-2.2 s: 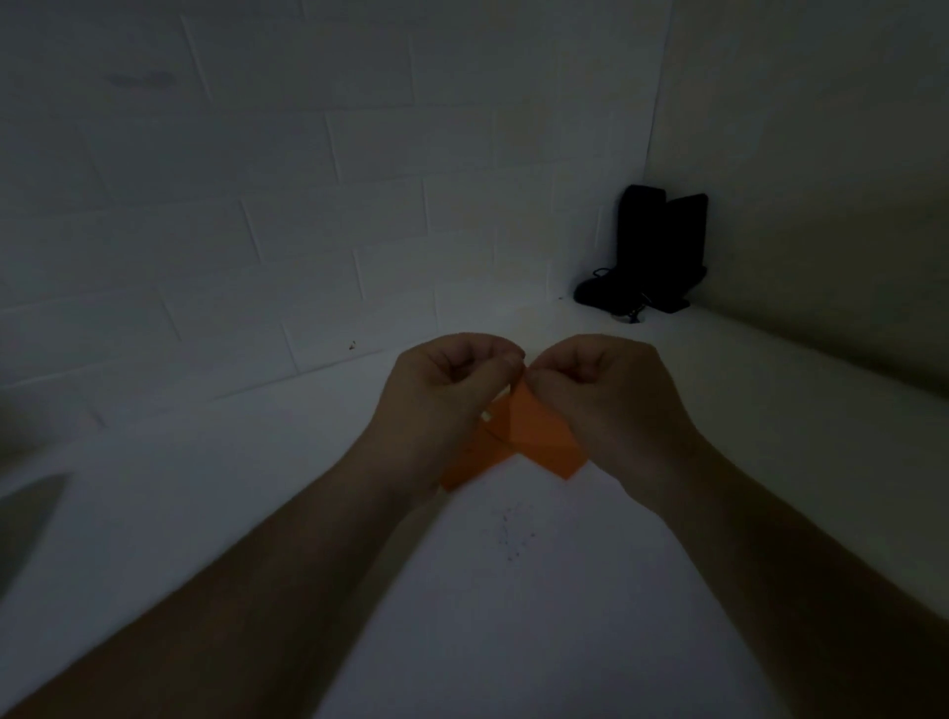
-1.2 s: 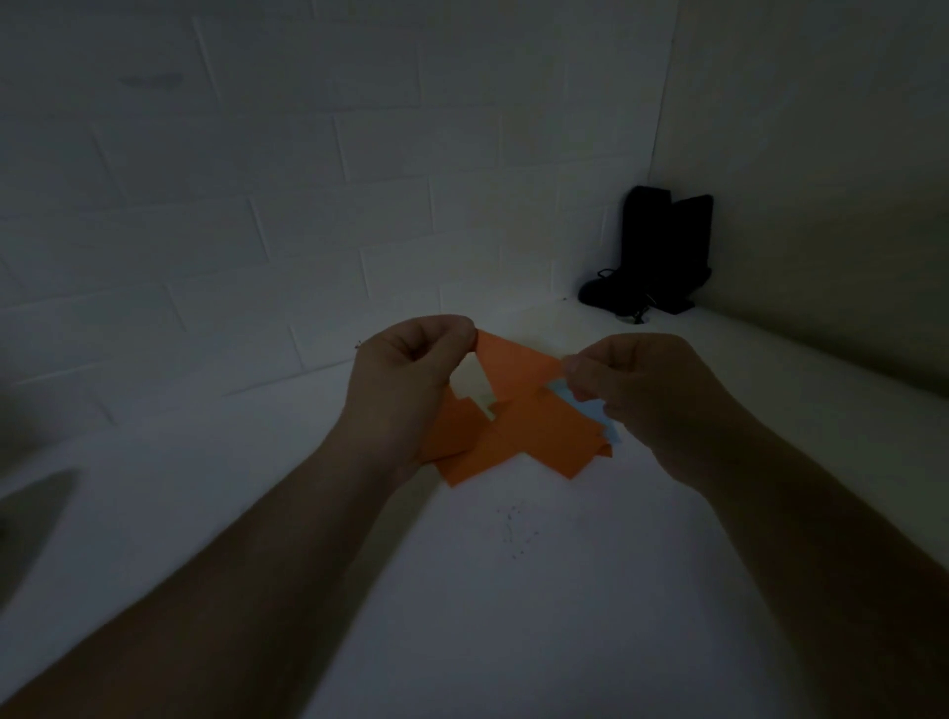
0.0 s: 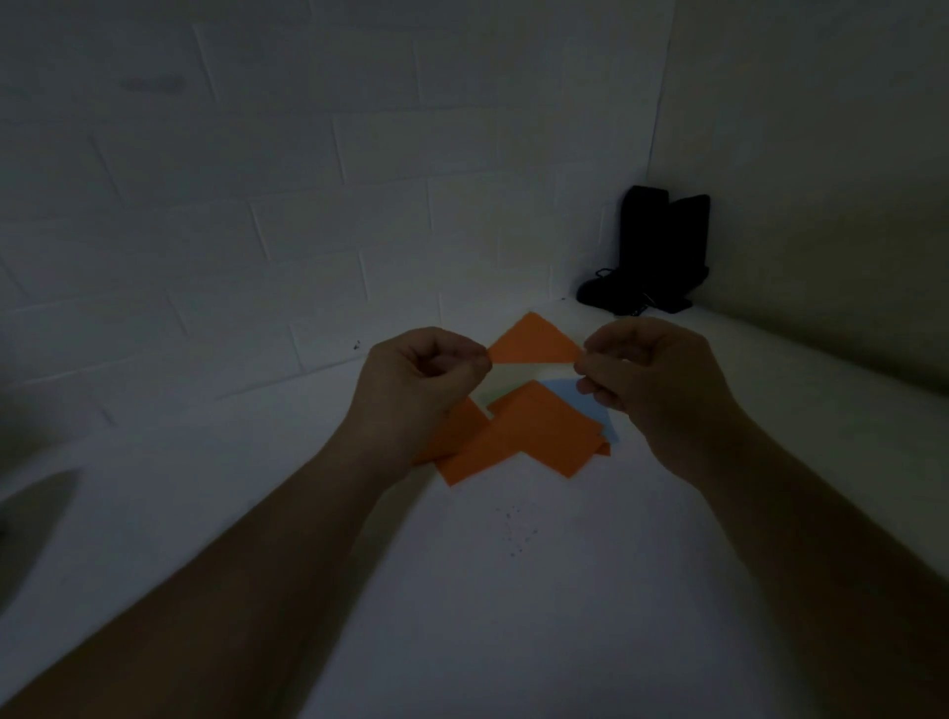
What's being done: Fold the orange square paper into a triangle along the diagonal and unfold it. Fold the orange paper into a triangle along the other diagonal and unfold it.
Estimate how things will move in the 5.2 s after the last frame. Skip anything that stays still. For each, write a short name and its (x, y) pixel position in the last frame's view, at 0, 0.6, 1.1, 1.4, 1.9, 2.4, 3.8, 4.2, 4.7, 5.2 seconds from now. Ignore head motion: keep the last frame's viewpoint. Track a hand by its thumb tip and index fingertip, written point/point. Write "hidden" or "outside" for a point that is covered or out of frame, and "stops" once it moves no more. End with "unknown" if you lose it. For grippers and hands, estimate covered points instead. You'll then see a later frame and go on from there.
orange paper folded into a triangle: (534, 341) (530, 310) (575, 329) (543, 323) (533, 322) (532, 327) hidden hidden hidden hidden
orange square paper sheet: (454, 428) (454, 428) (454, 428) (454, 428) (454, 428) (454, 428) (467, 398) (524, 368) stops
left hand: (482, 362)/(484, 356) (490, 345)/(463, 332) (517, 358)/(497, 334) (494, 349)/(470, 325) (481, 344)/(454, 319) (482, 351)/(456, 327) (443, 358)/(441, 333) (479, 339)/(500, 343) (497, 362)/(510, 382) (487, 364)/(504, 367)
right hand: (585, 363)/(587, 350) (571, 349)/(598, 309) (535, 370)/(549, 374) (566, 359)/(594, 308) (585, 352)/(620, 293) (588, 348)/(588, 313) (545, 365)/(545, 349) (544, 374)/(545, 348) (559, 353)/(545, 346) (559, 353)/(556, 341)

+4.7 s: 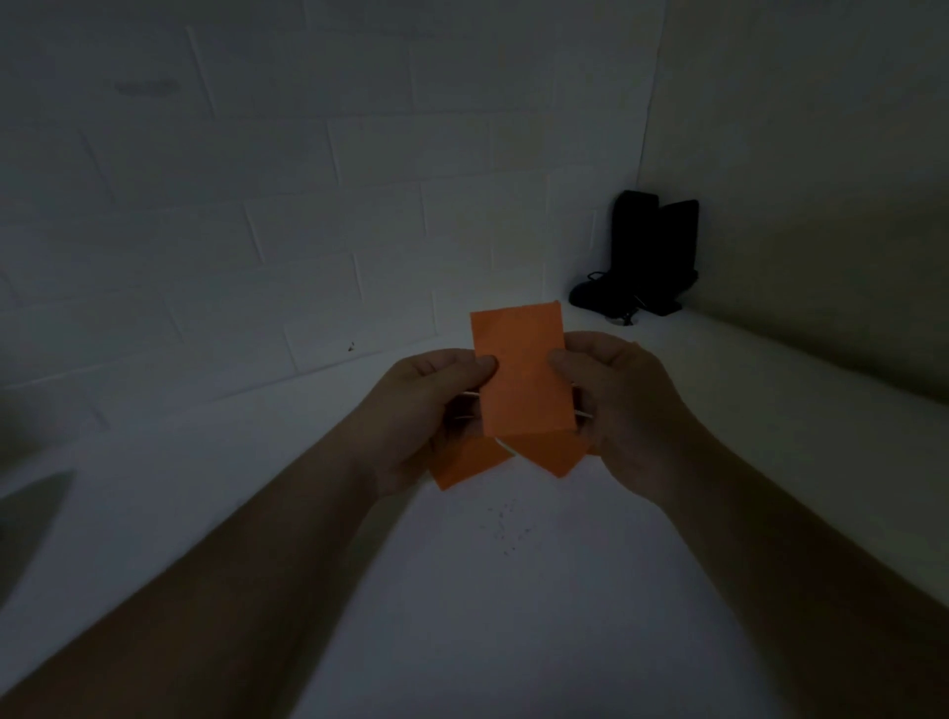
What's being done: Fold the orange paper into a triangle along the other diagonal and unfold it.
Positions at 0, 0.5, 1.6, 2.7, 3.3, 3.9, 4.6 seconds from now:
orange square paper sheet: (523, 369) (520, 373) (531, 361) (515, 339) (543, 390) (553, 391) (565, 387)
left hand: (490, 364)/(503, 383) (480, 365)/(497, 368) (482, 394)/(512, 367) (481, 348)/(466, 315) (510, 379)/(511, 349) (503, 363)/(510, 349) (478, 364)/(488, 350)
right hand: (551, 355)/(537, 348) (551, 355)/(548, 343) (528, 399)/(533, 381) (530, 360)/(548, 331) (537, 382)/(549, 368) (547, 357)/(547, 348) (559, 352)/(550, 343)

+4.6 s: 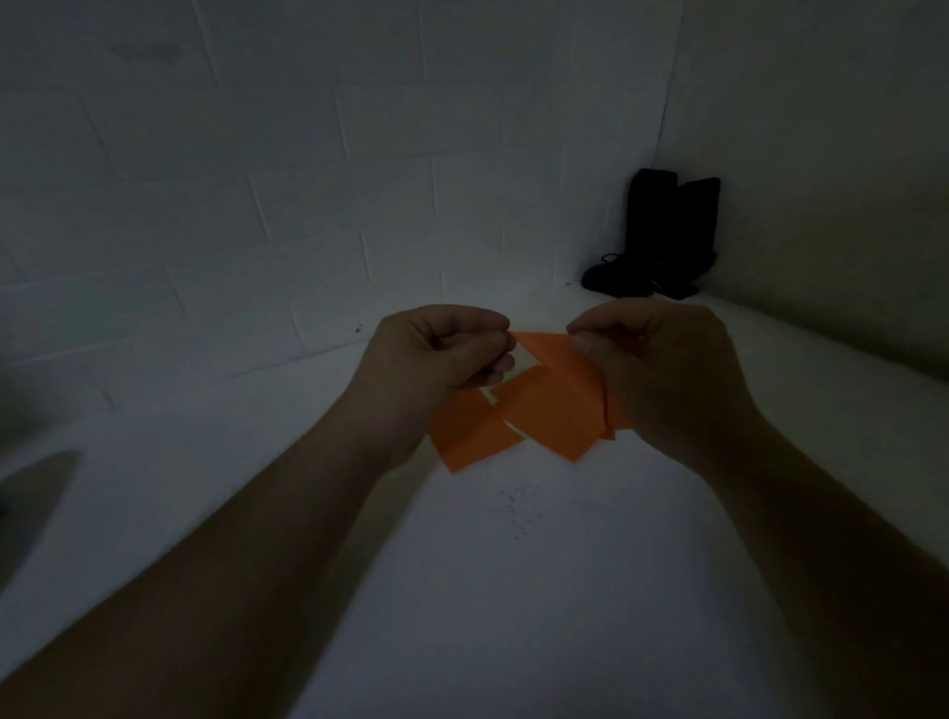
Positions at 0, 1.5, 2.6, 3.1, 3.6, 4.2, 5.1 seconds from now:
orange square paper sheet: (581, 368) (573, 366) (569, 371) (568, 375) (570, 380) (566, 373) (550, 406)
left hand: (490, 344)/(500, 329) (502, 346)/(510, 329) (520, 356)/(530, 339) (521, 363)/(525, 344) (519, 367)/(525, 350) (514, 360)/(518, 340) (520, 362)/(486, 282)
right hand: (575, 332)/(566, 323) (571, 330)/(561, 323) (562, 343)/(560, 326) (562, 346)/(558, 331) (549, 371)/(539, 343) (552, 345)/(555, 333) (540, 369)/(539, 372)

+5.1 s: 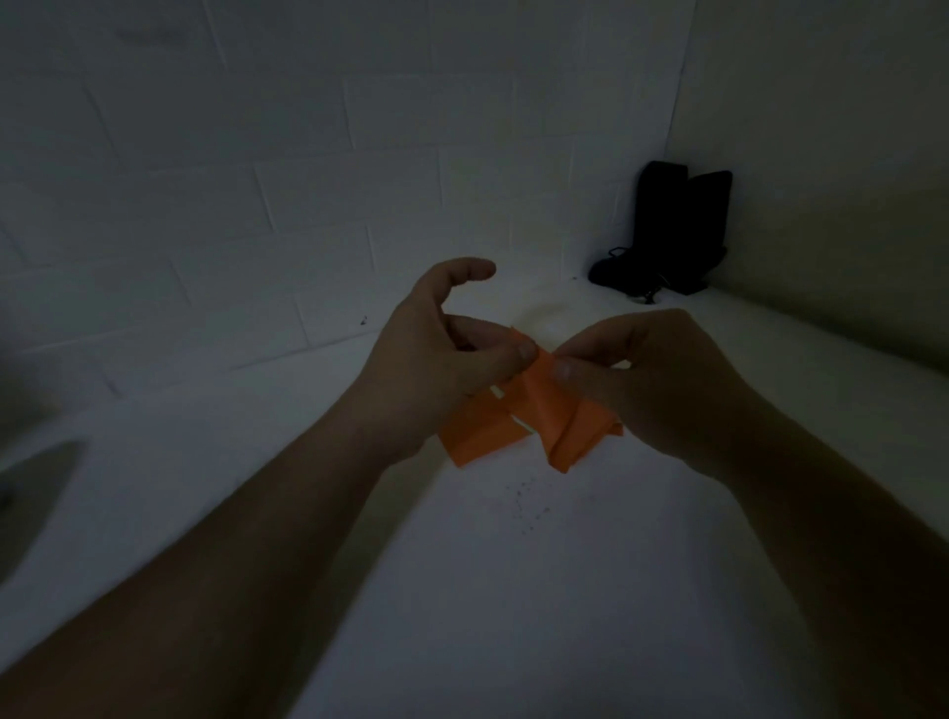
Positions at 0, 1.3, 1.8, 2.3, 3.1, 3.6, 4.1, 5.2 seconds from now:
orange square paper sheet: (559, 400) (570, 412) (556, 379) (561, 373) (573, 359) (567, 358) (555, 362) (545, 417)
left hand: (529, 355)/(495, 274) (559, 369)/(563, 386) (537, 354)/(547, 373) (538, 362)/(539, 385) (529, 375)/(533, 382) (514, 372)/(520, 384) (506, 337)/(515, 353) (531, 351)/(533, 381)
right hand: (549, 362)/(549, 366) (566, 326)/(555, 348) (575, 353)/(570, 350) (585, 349)/(579, 343) (601, 331)/(592, 326) (605, 295)/(575, 327) (584, 343)/(578, 347) (547, 369)/(546, 393)

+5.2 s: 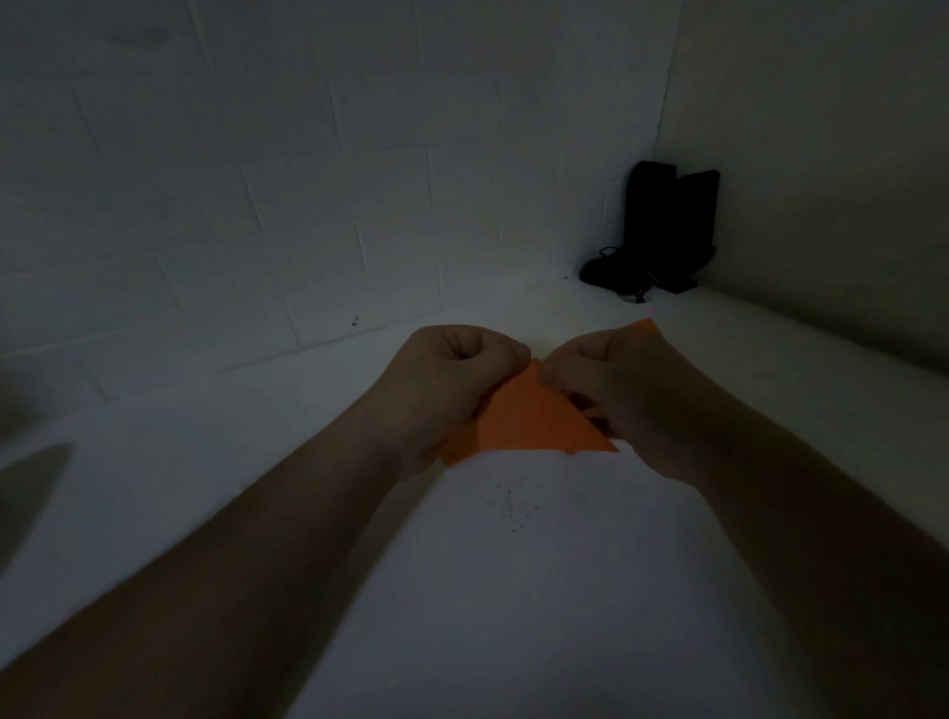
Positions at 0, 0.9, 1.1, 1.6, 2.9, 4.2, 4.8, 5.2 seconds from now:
orange square paper sheet: (534, 415) (509, 392) (500, 387) (491, 375) (496, 373) (509, 305) (524, 323) (542, 314)
left hand: (520, 350)/(522, 380) (492, 337)/(497, 361) (481, 332)/(487, 354) (463, 321)/(475, 346) (474, 343)/(478, 333) (501, 342)/(501, 326) (491, 344)/(488, 329) (479, 331)/(485, 321)
right hand: (536, 368)/(535, 392) (543, 388)/(555, 398) (544, 386)/(560, 396) (549, 375)/(566, 390) (542, 362)/(542, 347) (546, 351)/(551, 320) (548, 347)/(566, 288) (544, 371)/(531, 298)

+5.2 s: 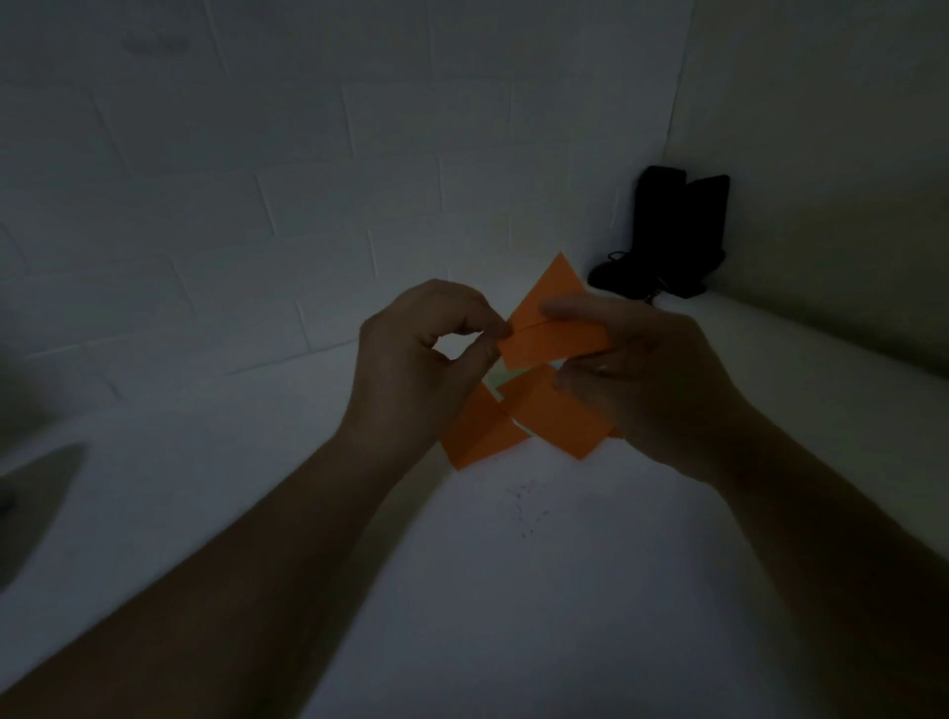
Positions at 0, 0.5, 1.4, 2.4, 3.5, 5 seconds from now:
orange square paper sheet: (553, 319) (562, 314) (566, 314) (569, 330) (567, 351) (557, 366)
left hand: (490, 335)/(496, 325) (486, 318)/(509, 300) (522, 342)/(516, 308) (530, 331)/(522, 308) (521, 327)/(531, 331) (519, 333)/(529, 357)
right hand: (554, 375)/(543, 304) (580, 322)/(575, 307) (560, 336)/(576, 292) (572, 323)/(576, 304) (573, 312)/(569, 327) (566, 339)/(593, 278)

